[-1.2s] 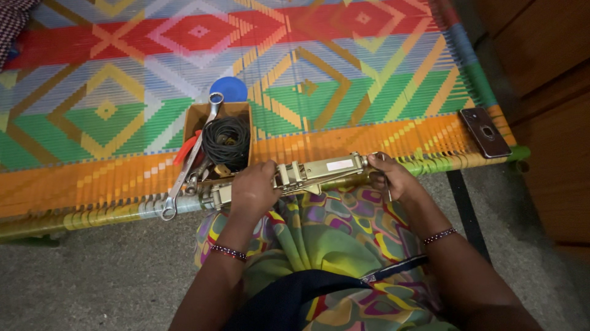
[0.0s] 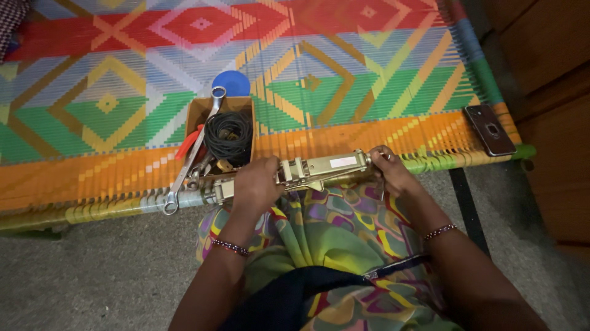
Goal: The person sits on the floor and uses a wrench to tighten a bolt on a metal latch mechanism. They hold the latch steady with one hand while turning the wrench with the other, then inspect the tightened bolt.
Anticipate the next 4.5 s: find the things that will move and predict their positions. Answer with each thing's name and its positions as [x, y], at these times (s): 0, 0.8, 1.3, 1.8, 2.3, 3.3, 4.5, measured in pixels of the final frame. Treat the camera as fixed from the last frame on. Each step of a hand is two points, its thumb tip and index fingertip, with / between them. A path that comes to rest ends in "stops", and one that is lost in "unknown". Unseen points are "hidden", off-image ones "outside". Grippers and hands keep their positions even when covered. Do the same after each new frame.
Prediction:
small metal wrench: [383, 180] [385, 179] [386, 180] [388, 163] [390, 148] [388, 156] [373, 159]
right hand: [373, 153]/[371, 155] [375, 150]/[373, 154] [374, 154]/[368, 147] [374, 145]/[368, 146] [385, 143]/[394, 139] [380, 162]/[383, 155] [363, 160]/[372, 151]

